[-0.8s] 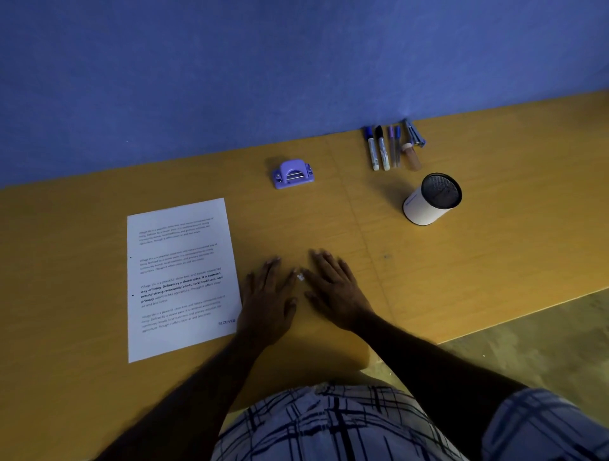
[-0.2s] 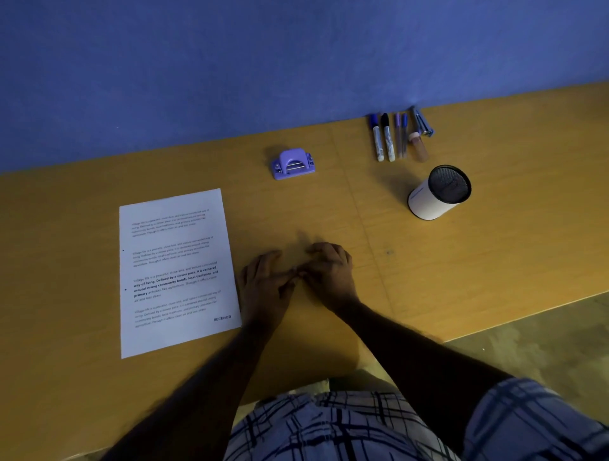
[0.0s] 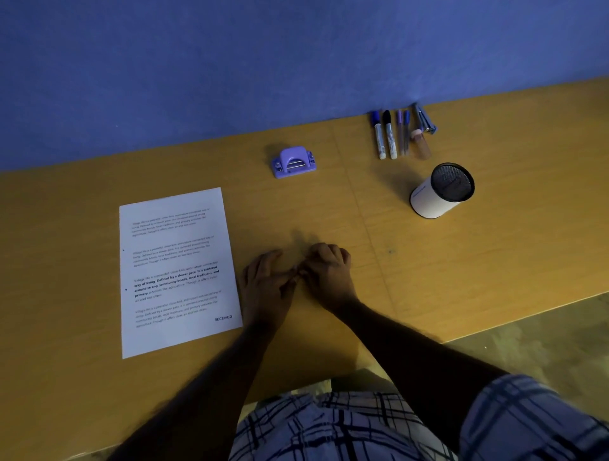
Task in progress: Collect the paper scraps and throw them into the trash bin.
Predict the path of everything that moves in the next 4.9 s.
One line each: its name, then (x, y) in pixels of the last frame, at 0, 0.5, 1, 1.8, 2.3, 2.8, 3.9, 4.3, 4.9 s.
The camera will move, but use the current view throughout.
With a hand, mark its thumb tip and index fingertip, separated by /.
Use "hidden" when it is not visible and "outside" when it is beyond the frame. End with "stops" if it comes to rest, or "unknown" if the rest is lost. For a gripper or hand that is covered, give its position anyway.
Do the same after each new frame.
bunch of small white paper scraps: (301, 274) (316, 263) (360, 241) (458, 178) hidden hidden hidden hidden hidden
left hand: (295, 277)/(296, 272) (297, 278)/(295, 269) (316, 265)/(311, 255) (435, 191)/(430, 173) (435, 191)/(431, 173) (404, 204)/(399, 185) (319, 266)/(317, 264) (317, 264)/(314, 264) (332, 233)/(329, 235)
right hand: (302, 271)/(302, 269) (317, 261)/(321, 264) (360, 240)/(352, 240) (469, 175)/(464, 178) (467, 172)/(459, 172) (465, 180)/(449, 168) (373, 272)/(368, 269) (386, 269)/(380, 268) (426, 248)/(444, 229)

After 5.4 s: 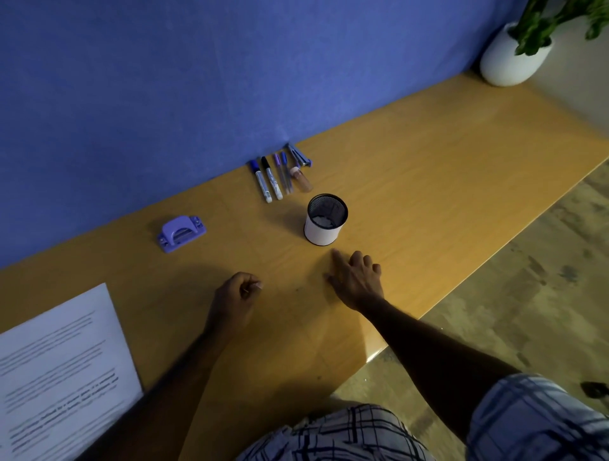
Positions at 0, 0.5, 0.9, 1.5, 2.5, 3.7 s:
left hand: (258, 285)/(258, 284) (253, 289)/(254, 287) (255, 290)/(254, 287) (237, 297)/(238, 294) (223, 333)/(224, 330) (297, 234)/(293, 234)
right hand: (326, 271)/(338, 248) (346, 263)/(341, 252) (343, 231)/(338, 225) (344, 209)/(334, 206) (272, 316)/(268, 310) (325, 262)/(321, 263)

